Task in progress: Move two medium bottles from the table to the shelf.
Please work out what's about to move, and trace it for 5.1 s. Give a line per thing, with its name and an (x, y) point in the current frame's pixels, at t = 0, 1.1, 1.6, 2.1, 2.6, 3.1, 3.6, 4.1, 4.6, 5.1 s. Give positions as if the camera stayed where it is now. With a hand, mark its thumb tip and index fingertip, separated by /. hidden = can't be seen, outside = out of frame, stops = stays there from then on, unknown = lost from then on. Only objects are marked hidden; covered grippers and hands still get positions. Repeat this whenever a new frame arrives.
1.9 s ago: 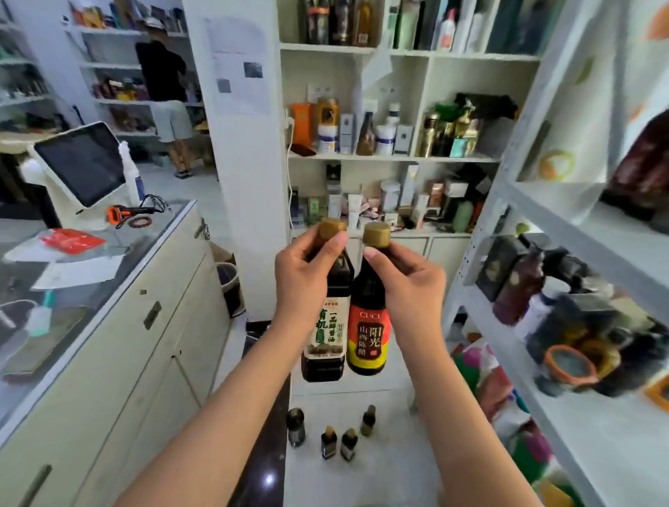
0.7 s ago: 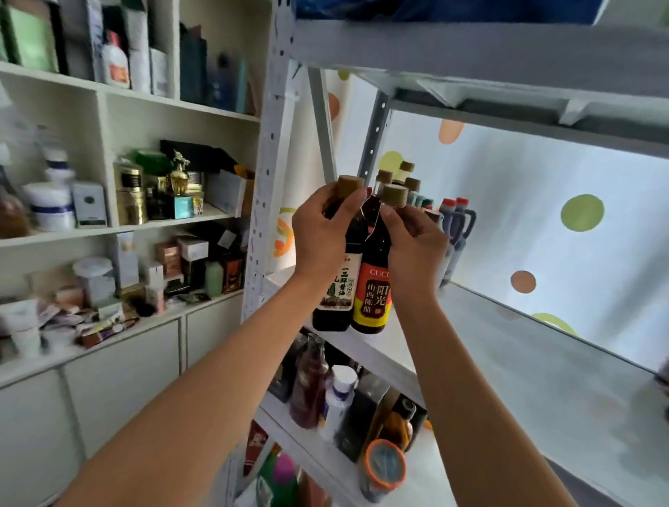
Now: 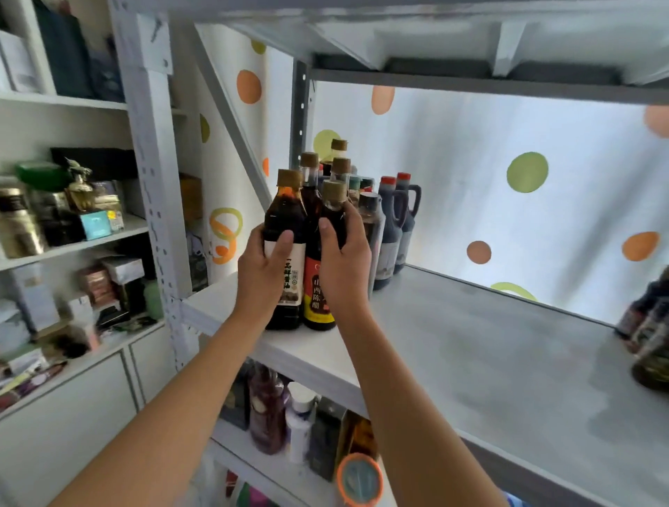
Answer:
soy sauce bottle with white and green label: (284, 254) (285, 231) (287, 229) (284, 236) (284, 236) hidden hidden hidden hidden hidden
vinegar bottle with red and yellow label: (323, 263) (316, 250) (317, 247) (314, 256) stops
left hand: (290, 229)/(286, 223) (294, 269)/(285, 255) (292, 272)/(285, 259) (275, 316)/(273, 304) (204, 490)/(193, 429) unknown
right hand: (327, 219)/(340, 199) (304, 283)/(322, 273) (308, 289)/(325, 268) (323, 319)/(327, 304) (247, 506)/(253, 423) unknown

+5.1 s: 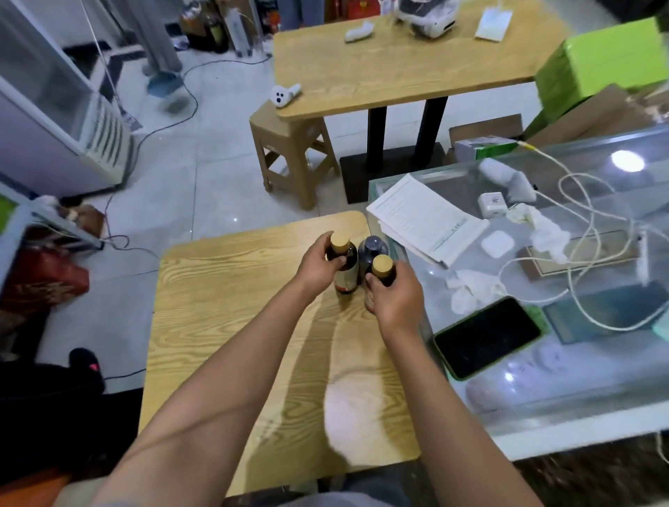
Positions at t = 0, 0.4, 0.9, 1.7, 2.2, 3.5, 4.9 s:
soy sauce bottle with white and red label: (344, 263) (344, 278) (338, 347) outside hidden hidden hidden
soy sauce bottle with white and red label: (379, 282) (374, 289) (382, 341) outside hidden hidden hidden
left hand: (344, 261)/(335, 236) (356, 278)/(348, 264) (360, 323)/(334, 322) unknown
right hand: (365, 273)/(378, 268) (365, 279)/(371, 262) (374, 321)/(380, 306) unknown

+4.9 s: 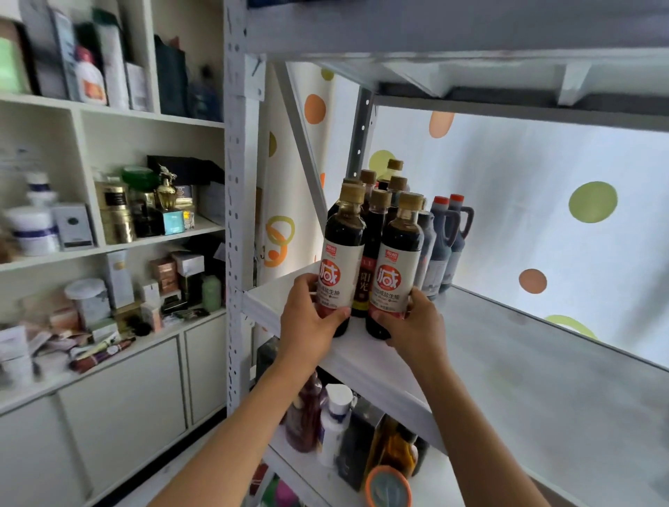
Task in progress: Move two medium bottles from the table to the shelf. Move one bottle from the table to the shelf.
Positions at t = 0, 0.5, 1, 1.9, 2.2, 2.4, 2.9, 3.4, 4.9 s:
soy sauce bottle with white and red label: (340, 261) (322, 247) stops
left hand: (351, 307)/(323, 276) (328, 290)/(307, 259) (327, 292)/(306, 260) (264, 428)/(261, 377) outside outside unknown
right hand: (374, 311)/(391, 292) (374, 305)/(393, 293) (376, 306)/(394, 296) (311, 432)/(323, 385) outside outside unknown

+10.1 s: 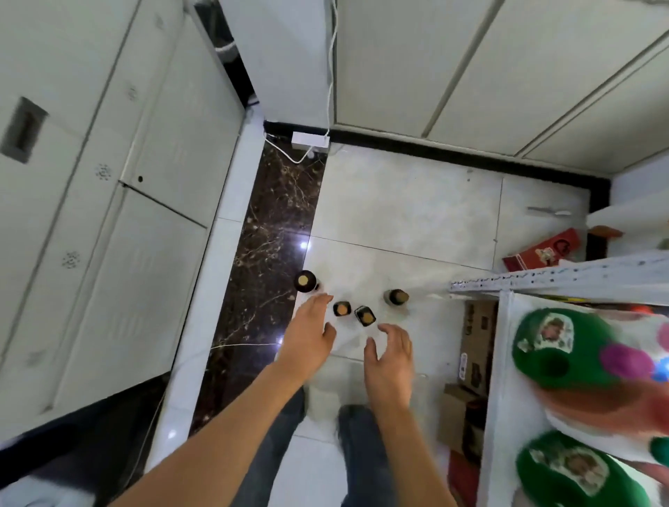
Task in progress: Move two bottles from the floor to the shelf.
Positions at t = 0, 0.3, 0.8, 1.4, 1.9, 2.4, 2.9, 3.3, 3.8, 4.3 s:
small bottle with maroon and yellow label: (342, 308) (342, 308) (344, 307) (350, 312) (372, 294) outside hidden hidden hidden hidden
small bottle with white and green label: (365, 316) (365, 316) (363, 315) (368, 312) (408, 307) hidden hidden hidden hidden hidden
left hand: (329, 324)/(329, 294) (322, 324)/(324, 309) (344, 314)/(342, 304) (346, 313)/(347, 308) (388, 310)/(382, 285) unknown
right hand: (371, 339)/(378, 327) (366, 334)/(372, 327) (359, 320)/(369, 315) (366, 315)/(370, 312) (407, 312)/(423, 303) unknown

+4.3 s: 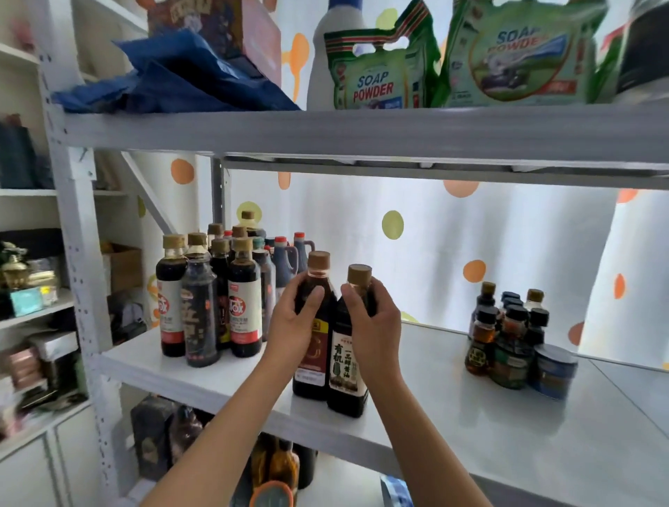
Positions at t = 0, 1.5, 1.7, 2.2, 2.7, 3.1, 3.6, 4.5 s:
small bottle with maroon and yellow label: (314, 329) (323, 290) (312, 291) (306, 289) (313, 282) stops
small bottle with white and green label: (350, 343) (353, 288) (342, 277) (327, 272) (332, 271) (332, 271) (332, 271) hidden
left hand: (321, 285)/(317, 270) (339, 319)/(312, 299) (330, 317)/(301, 297) (323, 315)/(292, 296) (327, 310)/(303, 299) (328, 303)/(300, 290) (314, 320)/(310, 313) outside/(103, 491)
right hand: (347, 287)/(348, 283) (349, 317)/(358, 293) (335, 300)/(348, 281) (316, 295)/(330, 276) (352, 329)/(353, 328) (349, 329)/(351, 326) (349, 329)/(351, 329) outside/(106, 482)

